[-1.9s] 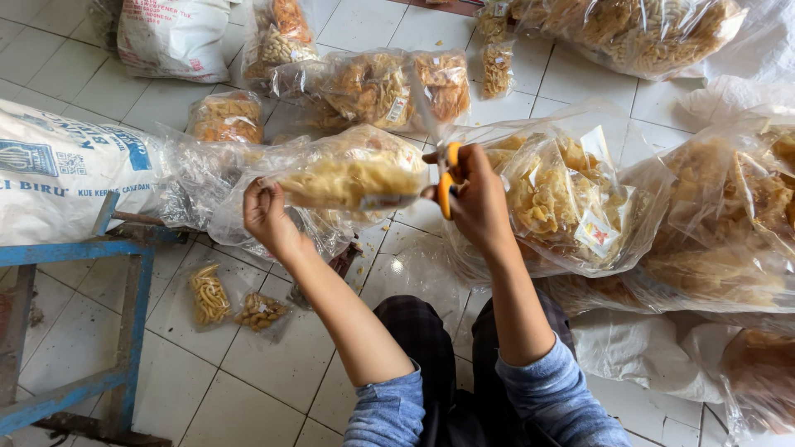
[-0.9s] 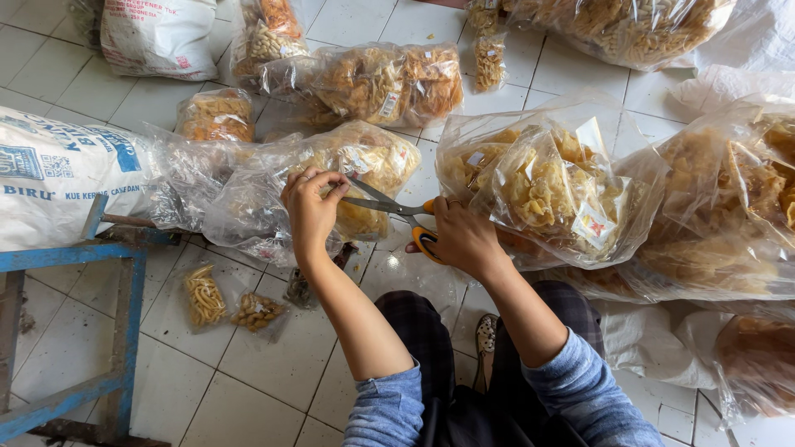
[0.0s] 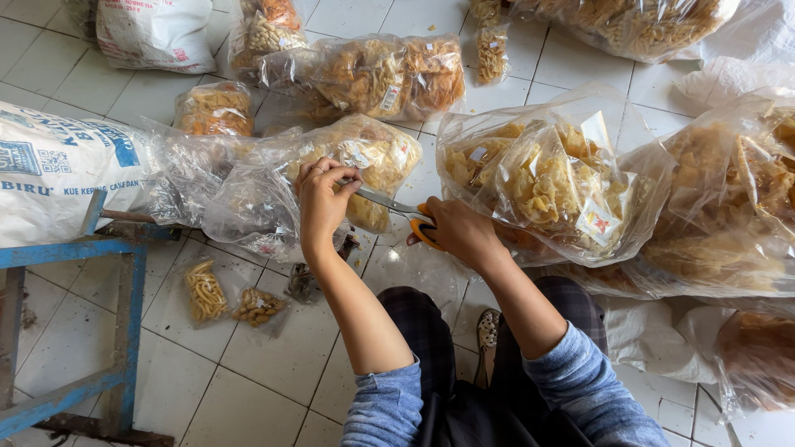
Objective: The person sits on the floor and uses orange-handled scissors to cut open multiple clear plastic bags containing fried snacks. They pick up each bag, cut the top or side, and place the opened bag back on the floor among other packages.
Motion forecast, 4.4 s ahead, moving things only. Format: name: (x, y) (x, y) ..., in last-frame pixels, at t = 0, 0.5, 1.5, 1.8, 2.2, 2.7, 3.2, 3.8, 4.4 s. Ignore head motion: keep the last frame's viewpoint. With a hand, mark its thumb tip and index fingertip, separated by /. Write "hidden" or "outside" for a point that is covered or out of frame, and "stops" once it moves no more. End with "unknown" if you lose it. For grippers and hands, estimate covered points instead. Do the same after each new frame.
orange-handled scissors: (405, 210) (415, 218) (789, 142) (686, 112) (658, 108) (731, 128) outside (643, 41) (527, 85)
small clear packet of yellow chips: (363, 207) (390, 212) (377, 102) (526, 72) (543, 79) (580, 72) (663, 61) (545, 83) (501, 119)
left hand: (361, 184)/(357, 178) (394, 195)/(394, 187) outside outside outside (524, 83)/(514, 20) (464, 109)/(464, 77) (442, 117)/(466, 103) (450, 116)/(473, 98)
right hand: (412, 229)/(430, 214) (409, 244)/(444, 225) (690, 184)/(675, 165) (587, 150)/(634, 129) (560, 156)/(608, 96) (603, 127)/(632, 114) (680, 128)/(709, 126) (581, 107)/(608, 42) (545, 114)/(540, 82)

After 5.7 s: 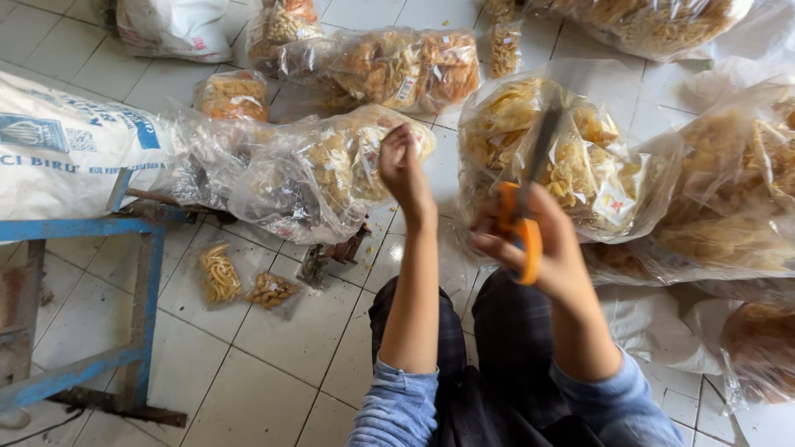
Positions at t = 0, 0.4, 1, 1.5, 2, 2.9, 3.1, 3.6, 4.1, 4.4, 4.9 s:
orange-handled scissors: (528, 186) (384, 165) (415, 137) (419, 138) (408, 137) (395, 159) (394, 160) (379, 175) (352, 183) (410, 120) (508, 99)
large clear plastic bag of snack packets: (335, 168) (335, 168) (342, 166) (343, 168) (349, 162) (357, 173) (356, 169) (356, 175) (359, 172) (373, 169) (413, 172)
left hand: (411, 136)/(409, 131) (280, 188)/(267, 187) (372, 179)/(373, 184) (314, 185)/(328, 190) (371, 188)/(365, 193) (428, 197)/(425, 191) (429, 201)/(427, 195) (409, 238)/(405, 213) (382, 223)/(375, 228) (384, 206)/(378, 206) (411, 233)/(385, 200)
right hand: (482, 242)/(496, 199) (371, 207)/(384, 189) (394, 174)/(410, 164) (399, 174)/(416, 166) (392, 172)/(422, 161) (403, 182)/(421, 157) (406, 182)/(420, 159) (391, 194)/(407, 172) (365, 200)/(378, 180) (418, 155)/(426, 139) (468, 129)/(495, 123)

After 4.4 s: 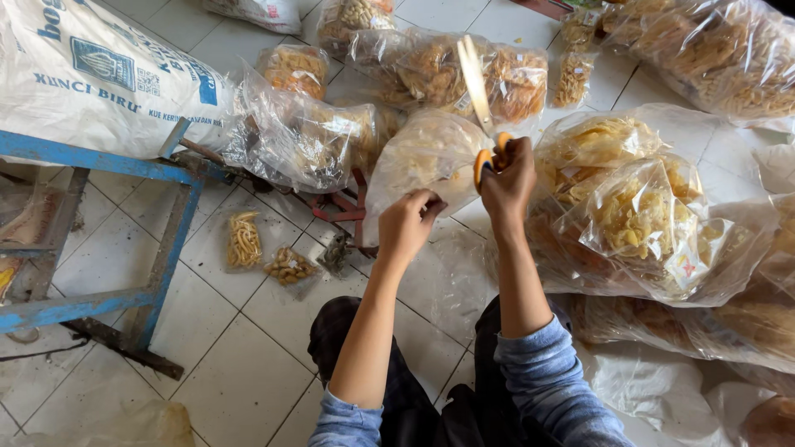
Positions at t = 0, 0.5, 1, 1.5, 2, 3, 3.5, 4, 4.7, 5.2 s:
orange-handled scissors: (488, 128) (613, 128) (545, 126) (597, 133) (509, 146) (520, 147) (531, 151) (529, 148) (489, 162) (490, 156)
large clear plastic bag of snack packets: (429, 168) (466, 178) (467, 195) (470, 195) (475, 197) (448, 206) (450, 205) (444, 204) (427, 219) (426, 223)
rusty red metal frame tool: (348, 214) (348, 214) (348, 214) (348, 214) (348, 214) (348, 214) (348, 214) (352, 210) (261, 243) (260, 243)
left hand: (441, 208)/(435, 207) (455, 240)/(434, 201) (443, 198)/(438, 199) (478, 225)/(450, 204) (417, 179)/(420, 190) (348, 219)/(347, 209) (360, 251)/(337, 254) (346, 247)/(349, 259) (204, 270)/(207, 282) (259, 298)/(257, 296)
right hand: (487, 164)/(501, 150) (559, 150)/(593, 150) (520, 151)/(553, 153) (561, 167)/(600, 161) (506, 171)/(536, 160) (502, 169)/(534, 170) (506, 168)/(541, 172) (507, 167)/(539, 171) (481, 179)/(504, 176) (479, 177)/(504, 175)

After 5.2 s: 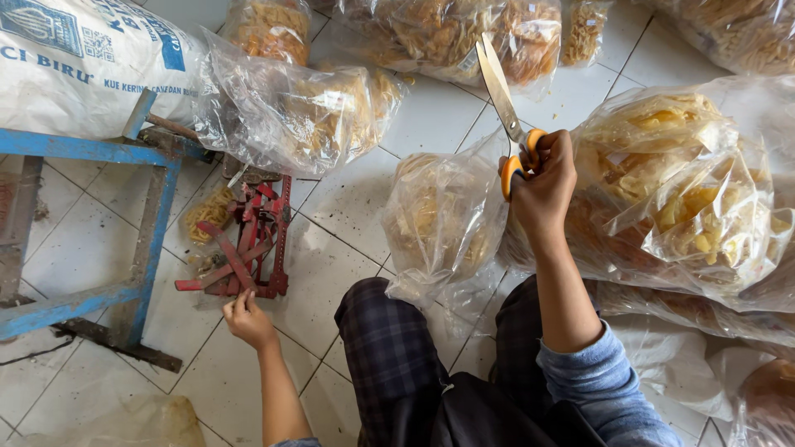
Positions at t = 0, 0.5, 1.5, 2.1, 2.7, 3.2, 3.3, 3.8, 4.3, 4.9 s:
orange-handled scissors: (514, 133) (528, 121) (484, 145) (418, 159) (470, 214) (478, 193) (471, 176) (464, 218) (473, 236) (471, 243)
large clear plastic bag of snack packets: (443, 217) (445, 223) (440, 225) (387, 225) (378, 224) (362, 211) (354, 208) (362, 228) stops
left hand: (250, 293)/(248, 292) (262, 265)/(223, 268) (482, 246)/(440, 216) (332, 224)/(336, 230) (331, 259)/(339, 263) (330, 256)/(343, 271) (334, 243)/(348, 269) (355, 243)/(354, 278) stops
right hand: (501, 159)/(532, 156) (500, 152)/(520, 148) (474, 172)/(504, 174) (417, 178)/(442, 170) (454, 220)/(463, 217) (460, 197)/(461, 195) (452, 185)/(456, 184) (453, 225)/(454, 227) (448, 235)/(446, 233) (450, 241)/(449, 241)

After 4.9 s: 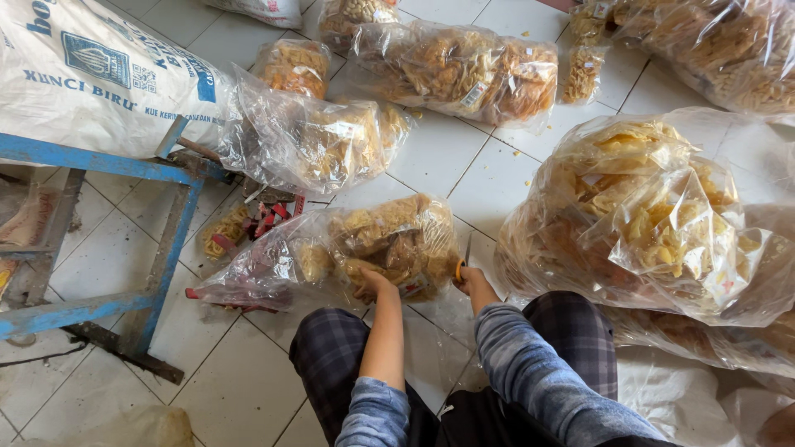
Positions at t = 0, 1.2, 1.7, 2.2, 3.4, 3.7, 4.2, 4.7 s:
orange-handled scissors: (466, 258) (457, 171) (417, 200) (409, 204) (461, 143) (450, 153) (467, 127) (480, 108)
large clear plastic bag of snack packets: (366, 251) (431, 204) (428, 212) (428, 208) (434, 227) (435, 225) (446, 225) (461, 211)
left hand: (358, 263)/(354, 295) (459, 253)/(470, 261) (403, 170)/(396, 165) (416, 189)/(394, 189) (396, 168)/(398, 178) (390, 168)/(396, 178) (393, 158)/(399, 165) (402, 154)/(409, 160)
right hand: (446, 257)/(445, 256) (456, 197)/(462, 202) (426, 221)/(436, 226) (424, 227)/(433, 228) (467, 169)/(477, 167) (460, 177)/(471, 161) (467, 150)/(479, 136) (482, 140)/(496, 127)

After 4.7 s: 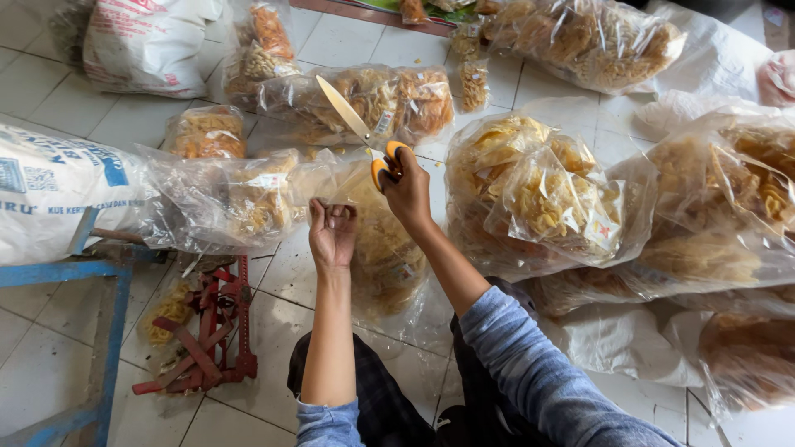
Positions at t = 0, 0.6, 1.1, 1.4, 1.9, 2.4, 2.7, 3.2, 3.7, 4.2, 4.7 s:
orange-handled scissors: (371, 144) (373, 150) (382, 147) (386, 140) (387, 138) (379, 139) (336, 182) (318, 250) (395, 163) (398, 209) (379, 222)
large clear plastic bag of snack packets: (379, 238) (359, 241) (350, 240) (364, 245) (382, 249) (386, 263) (385, 266) (365, 238) (364, 249) (359, 251) (366, 262)
left hand: (311, 200)/(318, 204) (293, 206)/(299, 204) (327, 220)/(311, 209) (405, 256)/(351, 208) (370, 235)/(366, 236) (388, 253)/(367, 234) (396, 245)/(366, 219) (348, 229)/(350, 226) (328, 225)/(319, 213) (306, 230)/(310, 231) (309, 231)/(297, 216)
right hand: (382, 172)/(390, 158) (380, 176)/(388, 163) (373, 168)/(391, 165) (379, 167)/(396, 164) (391, 164)/(402, 158) (386, 174)/(398, 169) (355, 208)/(364, 191) (343, 256)/(352, 236) (397, 186)/(414, 189) (404, 221)/(418, 230) (387, 241)/(402, 246)

